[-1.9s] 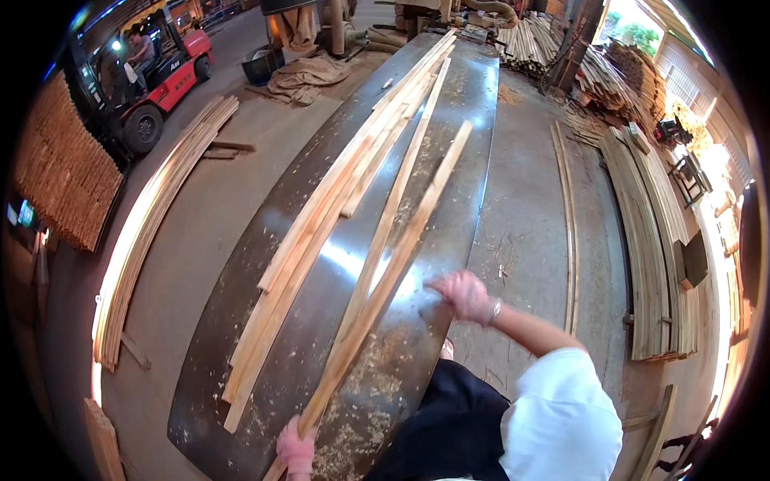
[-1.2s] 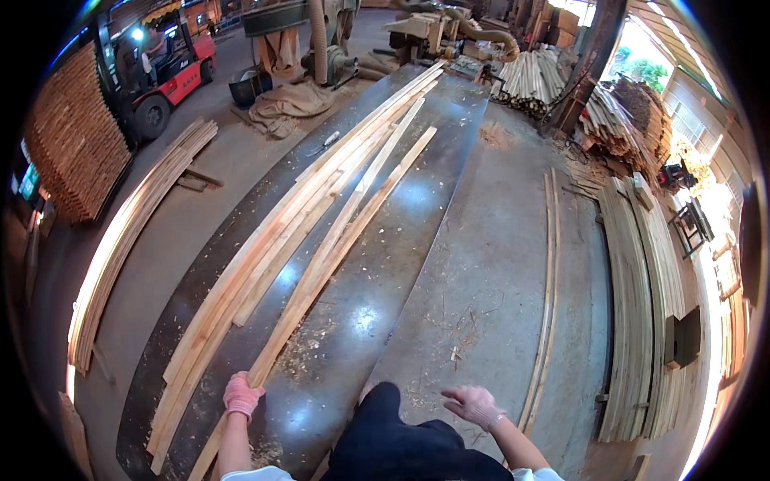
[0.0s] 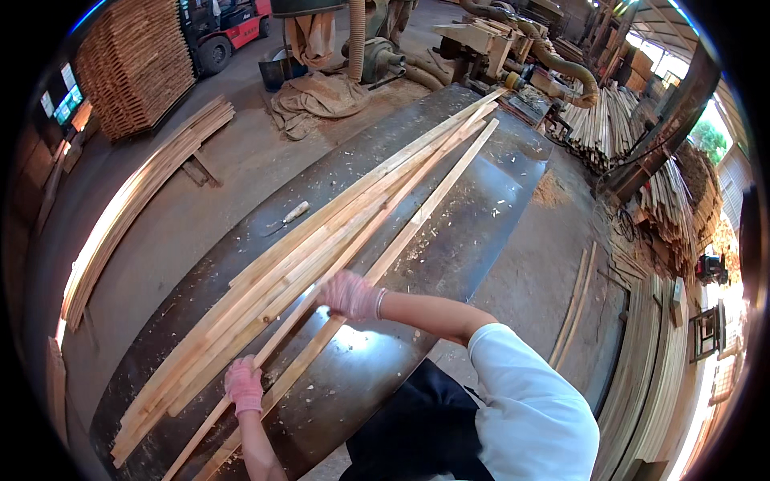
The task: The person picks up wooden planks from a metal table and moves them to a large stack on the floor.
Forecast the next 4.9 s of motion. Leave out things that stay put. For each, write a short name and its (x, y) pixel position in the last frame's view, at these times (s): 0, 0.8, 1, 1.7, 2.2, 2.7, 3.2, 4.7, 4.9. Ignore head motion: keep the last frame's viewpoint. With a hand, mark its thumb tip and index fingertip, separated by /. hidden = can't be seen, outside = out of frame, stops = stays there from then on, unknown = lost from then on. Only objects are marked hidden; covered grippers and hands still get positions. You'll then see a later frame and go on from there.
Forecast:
long pale wooden plank: (322, 284) (366, 256) (384, 253) (399, 237) (399, 237) (281, 346) (318, 331) (392, 211) (392, 211)
long pale wooden plank: (359, 292) (432, 284) (425, 255) (466, 263) (459, 232) (299, 415) (321, 400) (273, 343) (273, 343)
short wooden plank: (277, 307) (277, 307) (277, 307) (277, 307) (277, 307) (277, 307) (277, 307) (280, 331) (250, 349)
left hand: (260, 373)/(250, 360) (258, 381)/(248, 365) (269, 366)/(261, 352) (296, 415)/(292, 413) (305, 396)/(294, 386) (340, 358)/(329, 353) (343, 360)/(324, 346) (296, 331)/(285, 323) (269, 352)/(250, 343)
right hand: (337, 312)/(333, 305) (387, 327)/(387, 325) (372, 313)/(370, 312) (411, 318)/(409, 317) (408, 283)/(407, 277) (350, 288)/(344, 284) (402, 251)/(400, 246) (375, 218)/(362, 199) (354, 207)/(339, 192)

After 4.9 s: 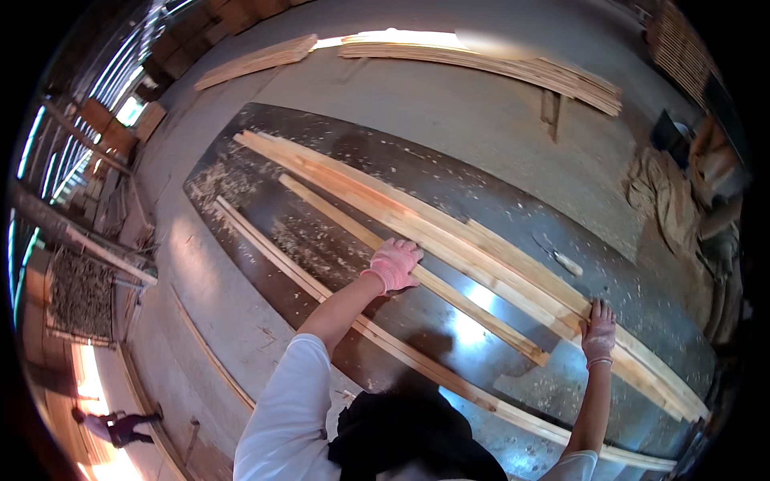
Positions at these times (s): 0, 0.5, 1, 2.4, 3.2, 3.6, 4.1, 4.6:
long pale wooden plank: (455, 253) (594, 335) (494, 376) (539, 408) stops
long pale wooden plank: hidden hidden (562, 310) (522, 361) (544, 401) stops
long pale wooden plank: hidden hidden (556, 320) (556, 320) (455, 259) (500, 310) (490, 345) (506, 353)
short wooden plank: (409, 267) (432, 280) stops
left hand: (414, 281)/(418, 257) (374, 228)/(376, 219) (302, 248)/(307, 240) (360, 259)/(366, 252) (437, 299)/(441, 276) (392, 247)/(398, 235) (394, 294)/(382, 282) (436, 327)/(440, 307)
right hand: (587, 323)/(599, 302) (548, 330)/(557, 332) (456, 354)/(458, 361) (522, 364)/(524, 364) (539, 325)/(550, 315) (539, 347)/(551, 344) (558, 339)/(565, 330) (562, 267)/(565, 259)

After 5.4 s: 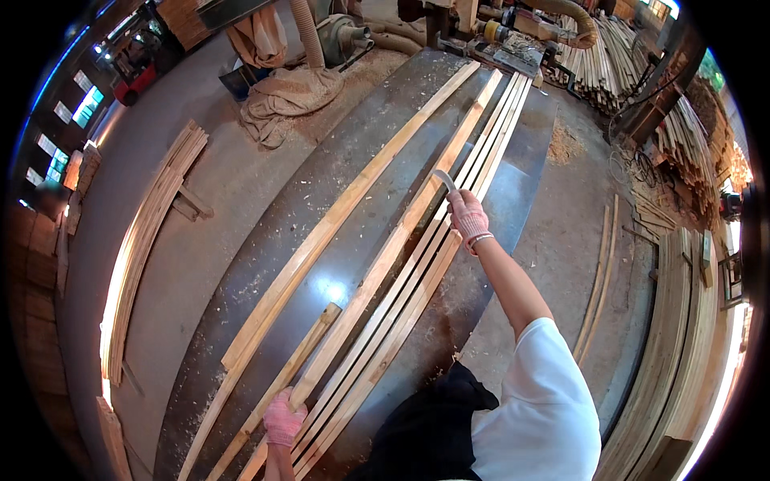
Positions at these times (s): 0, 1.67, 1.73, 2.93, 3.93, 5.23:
long pale wooden plank: (397, 322) (397, 322) (397, 322) (397, 322) (397, 322) (307, 422)
long pale wooden plank: (404, 328) (404, 328) (404, 328) (404, 328) (404, 328) (315, 423)
long pale wooden plank: (389, 316) (389, 316) (389, 316) (389, 316) (389, 316) (300, 415)
long pale wooden plank: (380, 311) (380, 311) (380, 311) (380, 311) (380, 311) (293, 409)
long pale wooden plank: (369, 285) (360, 277) (360, 278) (356, 283) (363, 286) (284, 417)
curved knife with wooden handle: (451, 188) (428, 208) (417, 227) (419, 220) (435, 204) hidden
left hand: (304, 407)/(289, 389) (302, 416)/(283, 393) (304, 416)/(284, 393) (304, 419)/(284, 396) (303, 426)/(286, 405) (369, 377)/(327, 358)
right hand: (453, 194)/(449, 200) (449, 204)/(445, 211) (435, 221)/(434, 225) (454, 235)/(432, 213) (454, 225)/(438, 199) (331, 323)/(318, 312)

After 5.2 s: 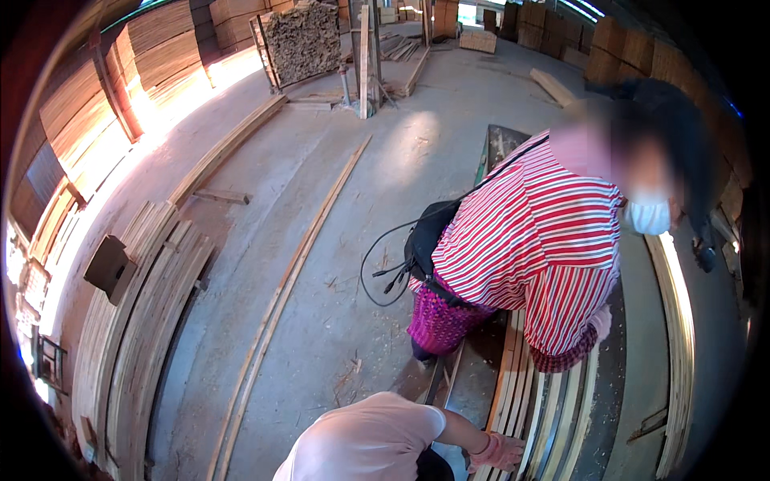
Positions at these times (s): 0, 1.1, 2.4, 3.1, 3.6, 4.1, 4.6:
long pale wooden plank: (509, 403) (507, 410) outside outside outside outside outside
long pale wooden plank: (499, 400) (498, 410) outside outside outside outside outside
long pale wooden plank: (517, 405) (515, 411) outside outside outside outside outside
long pale wooden plank: (526, 408) (522, 412) outside outside outside outside outside
short wooden plank: (577, 419) (577, 419) (577, 419) (577, 419) outside (553, 480) (574, 465)
left hand: (467, 470)/(510, 467) (467, 469)/(499, 460) (475, 467)/(506, 461) (469, 462)/(507, 455) (468, 444)/(503, 441) (467, 454)/(506, 447) (467, 459)/(504, 448)
right hand: outside outside outside/(531, 480) outside outside outside outside

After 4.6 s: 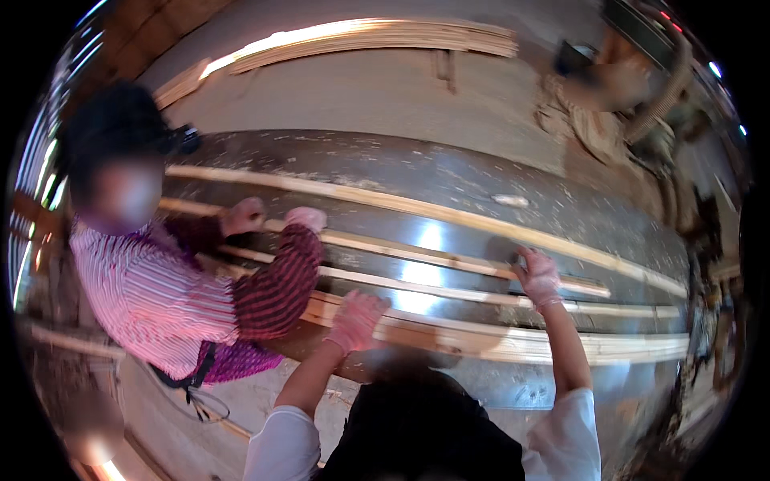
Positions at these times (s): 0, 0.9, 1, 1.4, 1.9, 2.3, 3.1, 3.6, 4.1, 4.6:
long pale wooden plank: (421, 333) (404, 331) (409, 332) (410, 332) (476, 338) (412, 332) (412, 332) (509, 354) (586, 351) (586, 351)
long pale wooden plank: (420, 342) (404, 339) (409, 341) (409, 341) (472, 348) (410, 343) (410, 343) (507, 362) (584, 363) (584, 363)
long pale wooden plank: (422, 326) (405, 323) (410, 324) (411, 325) (477, 331) (413, 324) (413, 324) (513, 346) (590, 347) (590, 347)
long pale wooden plank: (423, 320) (406, 317) (411, 318) (412, 319) (480, 325) (414, 316) (414, 316) (516, 339) (593, 342) (593, 342)
long pale wooden plank: (421, 289) (421, 289) (421, 289) (421, 289) (421, 289) (415, 296) (421, 309) (510, 329) (596, 338) (596, 338)
short wooden plank: (397, 250) (363, 239) (363, 239) (363, 239) (442, 251) (396, 250) stops
long notched wooden plank: (427, 209) (396, 212) (402, 213) (409, 214) (427, 222) stops
left hand: (386, 345)/(386, 300) (389, 345)/(387, 304) (388, 344)/(388, 303) (387, 345)/(385, 307) (374, 343)/(378, 302) (346, 298)/(341, 273) (424, 311)/(420, 306) (401, 354)/(413, 302) (459, 369)/(464, 354) (480, 399)/(486, 387)
right hand: (512, 267)/(518, 254) (474, 237)/(479, 224) (474, 238)/(477, 221) (477, 238)/(481, 228) (470, 271)/(480, 264) (521, 313)/(527, 297) (517, 307)/(521, 292) (493, 346)/(510, 333) (484, 405)/(496, 399) (488, 437)/(504, 430)

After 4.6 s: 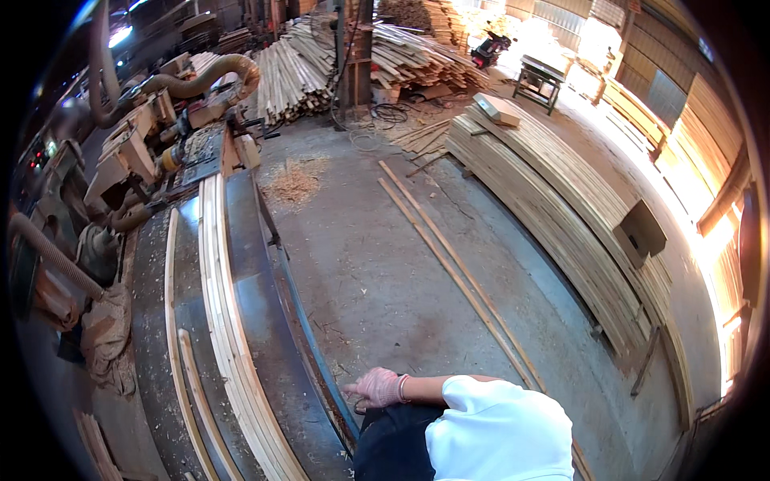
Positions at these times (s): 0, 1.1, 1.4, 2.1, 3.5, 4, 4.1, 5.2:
left hand: (334, 441)/(322, 441) (379, 394)/(369, 396) (384, 333)/(376, 338) (339, 252)/(336, 260) (314, 127)/(313, 128) (318, 116)/(319, 120) (318, 120)/(318, 126) (277, 106)/(278, 112)
right hand: (364, 405)/(351, 388) (442, 371)/(443, 365) (459, 310)/(457, 306) (481, 204)/(491, 204) (380, 148)/(383, 156) (381, 121)/(384, 127) (380, 124)/(381, 129) (323, 93)/(323, 95)

